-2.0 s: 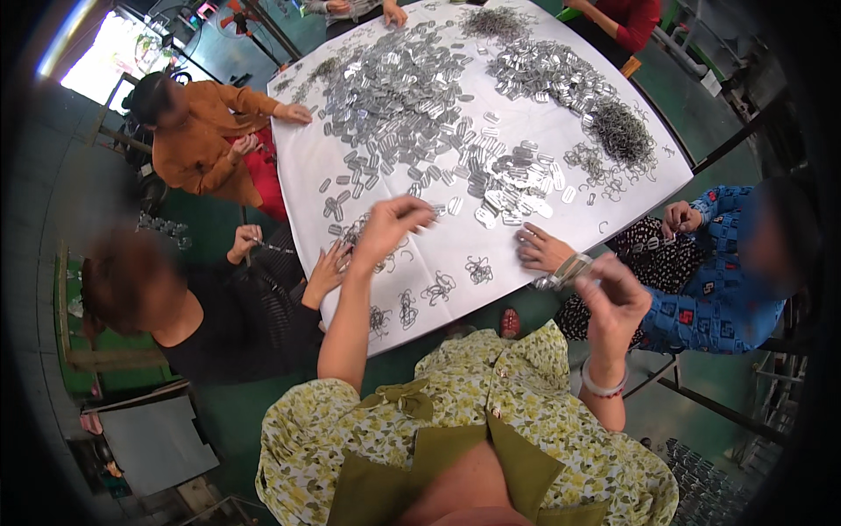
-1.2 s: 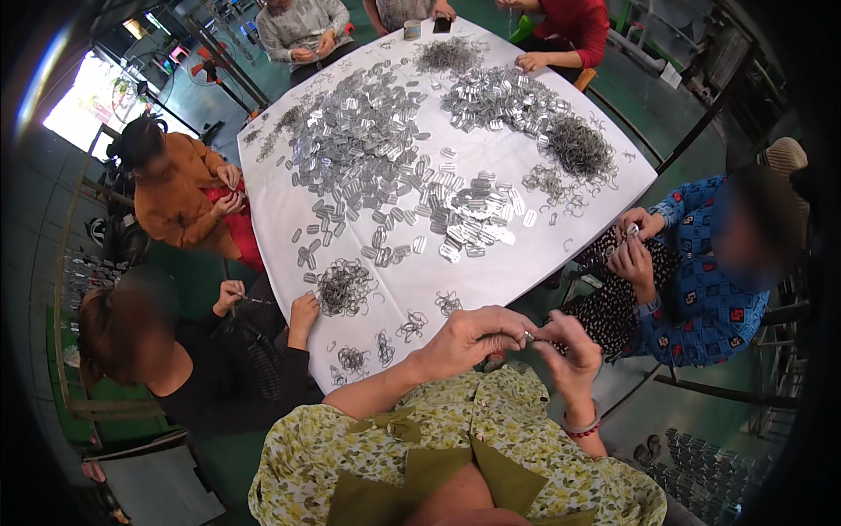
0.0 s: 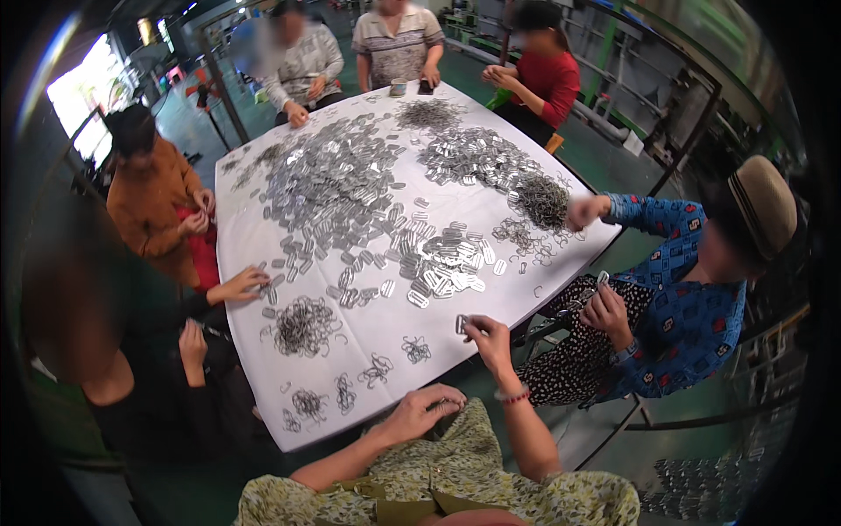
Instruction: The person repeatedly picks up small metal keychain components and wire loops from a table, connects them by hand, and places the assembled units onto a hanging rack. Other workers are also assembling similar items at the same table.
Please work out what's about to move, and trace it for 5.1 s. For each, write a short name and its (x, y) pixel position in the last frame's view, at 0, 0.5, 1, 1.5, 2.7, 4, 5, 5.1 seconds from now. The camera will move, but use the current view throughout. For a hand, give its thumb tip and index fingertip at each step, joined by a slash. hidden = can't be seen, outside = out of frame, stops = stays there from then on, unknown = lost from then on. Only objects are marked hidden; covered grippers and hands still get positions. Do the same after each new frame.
long chain of metal plates and wire hooks: (447, 410) (462, 398) (453, 407) (450, 411) (452, 406) (449, 404) (455, 399) (455, 399)
slotted oval metal plate: (463, 325) (469, 393) (460, 402) (459, 404) (458, 399) hidden hidden hidden
left hand: (454, 406)/(458, 401) (464, 405)/(450, 391) (453, 414)/(439, 402) (340, 353)/(339, 348) (304, 323)/(303, 318) (443, 409)/(443, 406) (400, 363)/(394, 355) (376, 349)/(371, 344)
right hand: (465, 329)/(465, 322) (475, 400)/(480, 388) (468, 408)/(472, 403) (465, 406)/(469, 400) (465, 402)/(468, 400) (459, 278)/(457, 276) (475, 389)/(480, 380) (474, 390)/(479, 381)

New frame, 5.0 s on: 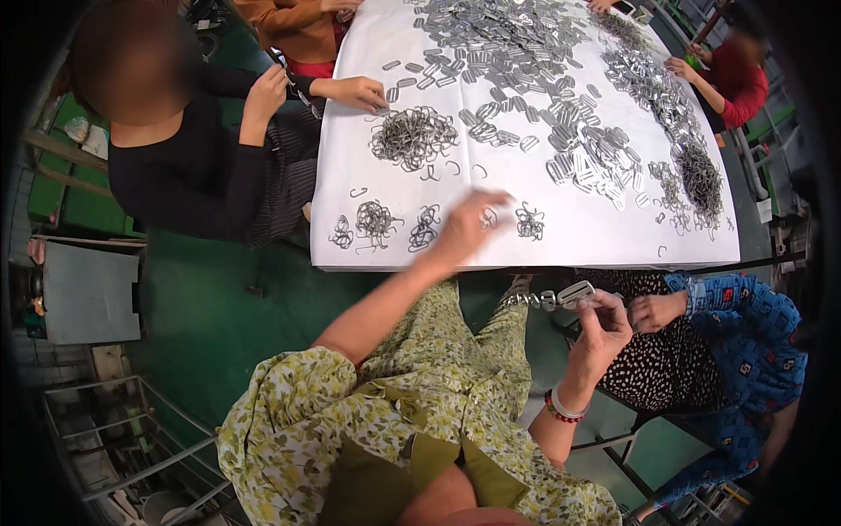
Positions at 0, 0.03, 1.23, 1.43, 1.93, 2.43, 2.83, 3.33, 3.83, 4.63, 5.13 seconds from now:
long chain of metal plates and wire hooks: (552, 300) (551, 300) (570, 286) (565, 292) (584, 277) (544, 288) (542, 296) (581, 283) (543, 290) (547, 294) (565, 290)
slotted oval metal plate: (574, 293) (573, 294) (584, 275) (574, 283) (586, 276) hidden hidden hidden hidden hidden hidden
slotted oval metal plate: hidden hidden hidden hidden hidden hidden (606, 193) (587, 277) (568, 284) stops
left hand: (509, 222)/(507, 209) (486, 193)/(484, 185) (425, 119)/(425, 118) (467, 143)/(470, 144) (570, 283)/(574, 275) (542, 282)/(547, 282) (536, 295)/(539, 290) (564, 294)/(564, 283) (513, 235)/(515, 217) (485, 170)/(489, 167) (552, 290)/(556, 282)
right hand: (581, 302)/(592, 293) (579, 302)/(590, 294) (590, 285)/(594, 274) (579, 291)/(584, 283) (580, 289)/(586, 283) (612, 220)/(613, 209) (601, 196)/(602, 193) (587, 291)/(595, 282) (567, 292)/(575, 286) (564, 295)/(571, 292) (554, 299)/(568, 289)

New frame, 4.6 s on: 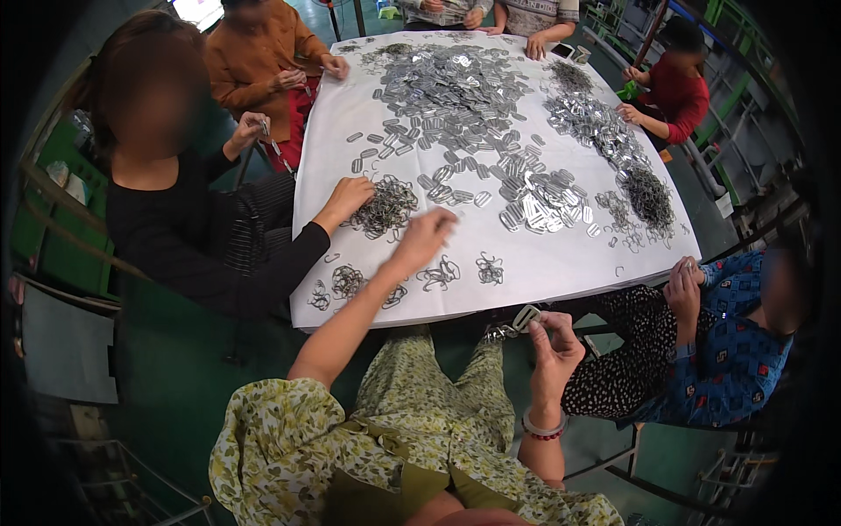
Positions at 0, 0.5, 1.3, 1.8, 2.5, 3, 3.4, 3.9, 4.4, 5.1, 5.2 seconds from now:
long chain of metal plates and wire hooks: (513, 326) (528, 320) (517, 319) (517, 328) (534, 319) (500, 330) (511, 333) (508, 329) (514, 319) (533, 317) (527, 320)
slotted oval metal plate: hidden hidden hidden (542, 249) (546, 312) (527, 320) (538, 325) (531, 315) (530, 300) (540, 300) (534, 310)
left hand: (446, 229)/(449, 225) (516, 321)/(518, 313) (510, 326)/(514, 320) (509, 329)/(515, 323) (517, 331)/(515, 323) (401, 214)/(400, 211) (397, 222)/(400, 217) (395, 245)/(391, 242) (414, 219)/(414, 217) (537, 293)/(538, 286) (528, 304)/(528, 298)
right hand: (528, 324)/(534, 320) (520, 329)/(531, 318) (552, 235)/(550, 226) (541, 254)/(544, 248) (547, 323)/(559, 312) (530, 331)/(544, 319) (542, 337)/(555, 324) (535, 328)/(549, 318) (538, 306)/(545, 290) (539, 311)/(553, 295) (542, 317)/(557, 297)

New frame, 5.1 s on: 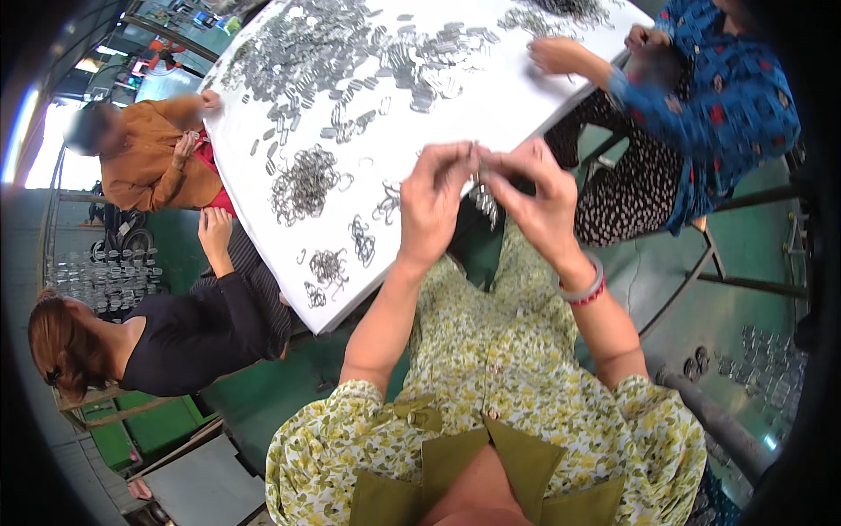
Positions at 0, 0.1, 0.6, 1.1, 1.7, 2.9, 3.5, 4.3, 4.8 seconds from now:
long chain of metal plates and wire hooks: (482, 191) (479, 199) (473, 219) (478, 195) (472, 188) (453, 219) (474, 199) (770, 397) hidden
slotted oval metal plate: hidden hidden hidden (480, 142) (480, 173) (461, 193) (480, 181) hidden hidden
left hand: (467, 163)/(464, 155) (466, 182)/(462, 175) (472, 226)/(467, 218) (473, 212)/(467, 203) (470, 212)/(459, 206) (306, 205)/(306, 205) (465, 180)/(461, 176) (552, 197)/(558, 193) (497, 183)/(506, 177)
right hand: (489, 179)/(487, 153) (499, 183)/(496, 152) (491, 77)/(489, 74) (487, 143)/(485, 135) (487, 182)/(489, 154) (473, 200)/(473, 178) (489, 195)/(489, 170) unknown

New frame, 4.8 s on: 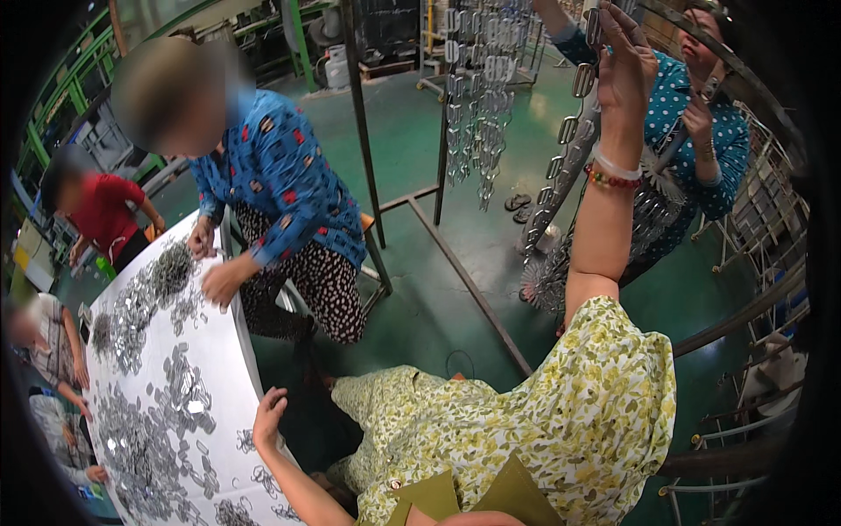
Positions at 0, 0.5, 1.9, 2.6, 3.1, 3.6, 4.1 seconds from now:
long chain of metal plates and wire hooks: (566, 134) (588, 121) hidden hidden hidden hidden hidden
left hand: (278, 405)/(277, 396) (280, 408)/(278, 398) (278, 443)/(271, 449) (242, 518)/(227, 523) outside (241, 508)/(240, 510) (252, 500)/(252, 501)
right hand: (592, 24)/(595, 15) outside (276, 256)/(265, 234) (297, 304)/(281, 304) (291, 313)/(280, 318) (298, 313)/(287, 319) (220, 388)/(206, 390)

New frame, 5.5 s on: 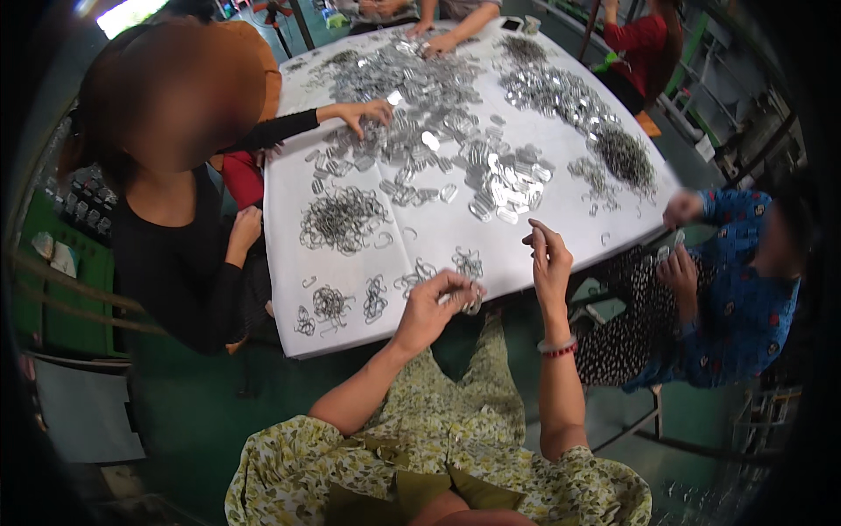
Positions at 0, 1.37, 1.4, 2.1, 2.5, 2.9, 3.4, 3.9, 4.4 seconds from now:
short chain of metal plates and wire hooks: (472, 301) (498, 314) (498, 313) (494, 324) (491, 328) (498, 322) (495, 324) (491, 321) (511, 319)
slotted oval metal plate: hidden (543, 216) (543, 216) (543, 216) (543, 216) (543, 216) (543, 216) (526, 256) (513, 314)
left hand: (471, 295)/(473, 291) (446, 295)/(440, 269) (423, 275)/(419, 257) (469, 306)/(470, 297) (493, 323)/(492, 314) (493, 324)/(495, 315) (488, 322)/(489, 316) (489, 327)/(487, 319) (502, 339)/(499, 331)
right hand: (531, 237)/(528, 225) (507, 319)/(516, 304) (508, 317)/(516, 303) (505, 325)/(512, 312) (499, 332)/(505, 317) (495, 335)/(504, 313) (545, 219)/(552, 210) (529, 253)/(536, 251) (521, 325)/(530, 308)

